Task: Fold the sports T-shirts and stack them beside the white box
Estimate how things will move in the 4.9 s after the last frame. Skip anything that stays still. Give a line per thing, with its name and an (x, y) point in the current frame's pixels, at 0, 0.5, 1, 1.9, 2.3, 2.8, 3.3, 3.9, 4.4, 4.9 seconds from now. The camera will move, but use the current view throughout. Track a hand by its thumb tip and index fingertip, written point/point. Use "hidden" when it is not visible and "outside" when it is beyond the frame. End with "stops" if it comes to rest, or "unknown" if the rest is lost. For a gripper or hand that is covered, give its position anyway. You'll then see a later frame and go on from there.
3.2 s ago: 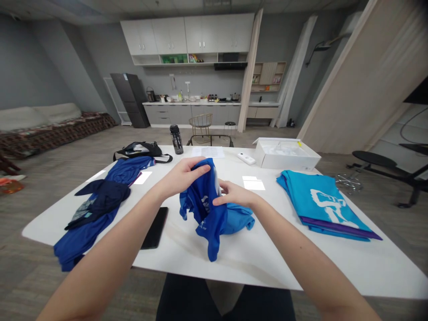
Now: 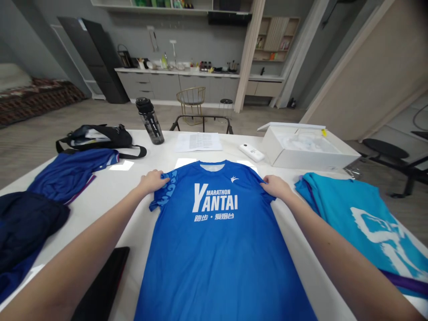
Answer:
blue Yantai Marathon T-shirt: (216, 230) (215, 217) (216, 215) (215, 217) (216, 219) (216, 218) (214, 212) (213, 210) (216, 222) (216, 241)
left hand: (171, 178)/(164, 178) (166, 160)/(162, 162) (159, 168)/(155, 166) (166, 189)/(168, 181) (154, 189)/(164, 181) (163, 183)/(165, 175) (199, 163)/(195, 156) (205, 167)/(204, 157) (209, 217)/(204, 200) (209, 297)/(203, 258)
right hand: (261, 183)/(263, 183) (266, 168)/(269, 169) (273, 168)/(275, 169) (262, 177)/(258, 173) (272, 188)/(269, 186) (276, 186)/(269, 177) (222, 162)/(226, 157) (223, 159)/(227, 151) (233, 212)/(239, 196) (246, 294)/(250, 258)

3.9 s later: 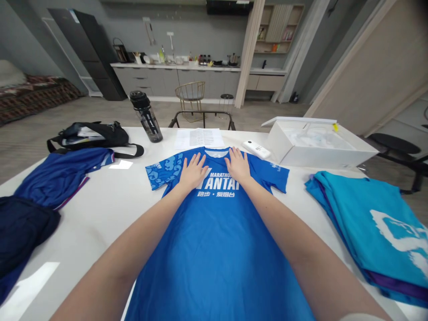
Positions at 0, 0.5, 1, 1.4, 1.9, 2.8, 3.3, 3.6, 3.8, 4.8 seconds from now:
blue Yantai Marathon T-shirt: (217, 214) (221, 227) (222, 253) (224, 281) (224, 282) (220, 228) stops
left hand: (207, 167)/(205, 156) (213, 223)/(207, 203) (216, 319)/(208, 271) outside outside (204, 166)/(199, 158) (173, 172)/(171, 165) (172, 171)/(167, 164) (180, 168)/(175, 160) (216, 193)/(212, 179)
right hand: (226, 158)/(230, 149) (239, 217)/(244, 199) (257, 314)/(260, 270) outside/(283, 319) outside/(288, 298) (230, 165)/(235, 158) (266, 172)/(272, 167) (269, 170)/(280, 166) (260, 165)/(268, 157) (241, 181)/(249, 172)

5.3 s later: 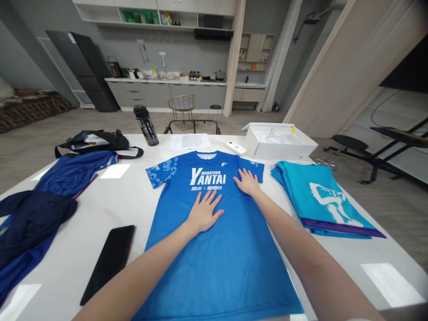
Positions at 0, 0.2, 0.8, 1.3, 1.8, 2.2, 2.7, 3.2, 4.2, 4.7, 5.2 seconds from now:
blue Yantai Marathon T-shirt: (210, 207) (210, 210) (207, 215) (208, 216) (208, 208) (207, 208) (199, 211) (201, 210) (202, 205) (202, 203) (197, 212)
left hand: (224, 212)/(223, 197) (223, 211)/(221, 195) (223, 230)/(218, 210) (274, 287)/(278, 269) (313, 310)/(296, 289) (297, 299)/(286, 293) (241, 297)/(238, 288) unknown
right hand: (234, 177)/(239, 170) (236, 177)/(239, 170) (239, 253)/(240, 228) (256, 190)/(255, 184) (258, 166)/(261, 163) (254, 159)/(255, 161) (227, 138)/(227, 138) (210, 153)/(211, 151) (222, 154)/(225, 155) (220, 154)/(222, 150) (217, 210)/(217, 195)

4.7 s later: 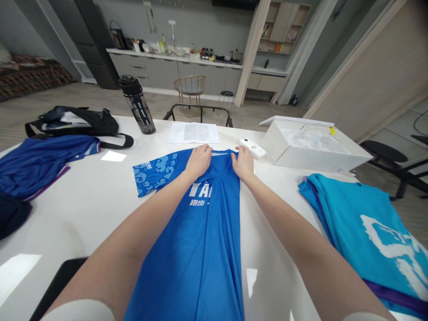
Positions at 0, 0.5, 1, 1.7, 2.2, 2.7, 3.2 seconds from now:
blue Yantai Marathon T-shirt: (203, 219) (194, 238) (190, 247) (193, 246) (200, 233) (195, 243) (197, 242)
left hand: (211, 156)/(212, 152) (220, 186)/(219, 175) (244, 276)/(241, 244) outside outside/(254, 318) outside/(200, 294) outside
right hand: (233, 155)/(235, 149) (223, 244)/(224, 216) (239, 215)/(241, 202) (242, 190)/(243, 188) (222, 164)/(227, 158) (194, 166)/(199, 156) (132, 189)/(149, 177)

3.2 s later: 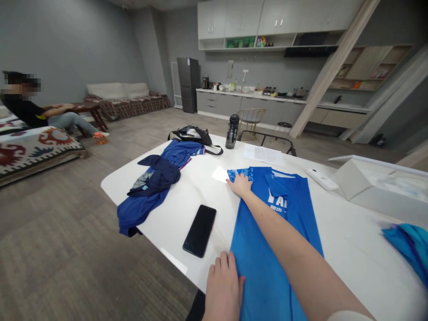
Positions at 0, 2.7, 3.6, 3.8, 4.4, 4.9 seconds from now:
right hand: (227, 181)/(235, 177) (286, 180)/(286, 174) (281, 190)/(280, 185) (284, 185)/(283, 183) (285, 182)/(287, 177) (287, 199)/(287, 191)

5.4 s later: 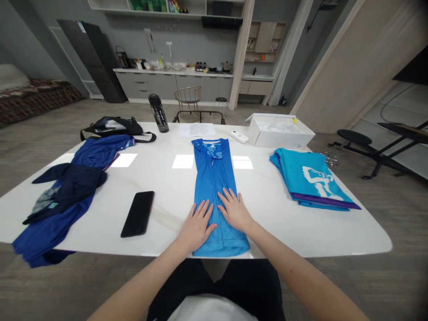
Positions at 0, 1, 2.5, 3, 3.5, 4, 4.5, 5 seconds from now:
blue Yantai Marathon T-shirt: (216, 185) (216, 189) (216, 194) (217, 168) (215, 169) stops
left hand: (217, 225)/(214, 205) (194, 256)/(205, 248) (204, 253)/(213, 249) (211, 152)/(216, 155) (206, 143)/(208, 143) (213, 152)/(212, 147) (207, 148)/(205, 143) (203, 148)/(198, 142)
right hand: (219, 206)/(218, 193) (229, 250)/(227, 242) (245, 251)/(234, 246) (227, 153)/(226, 158) (219, 143)/(219, 141) (215, 149)/(216, 146) (216, 148)/(220, 143) (217, 147)/(223, 140)

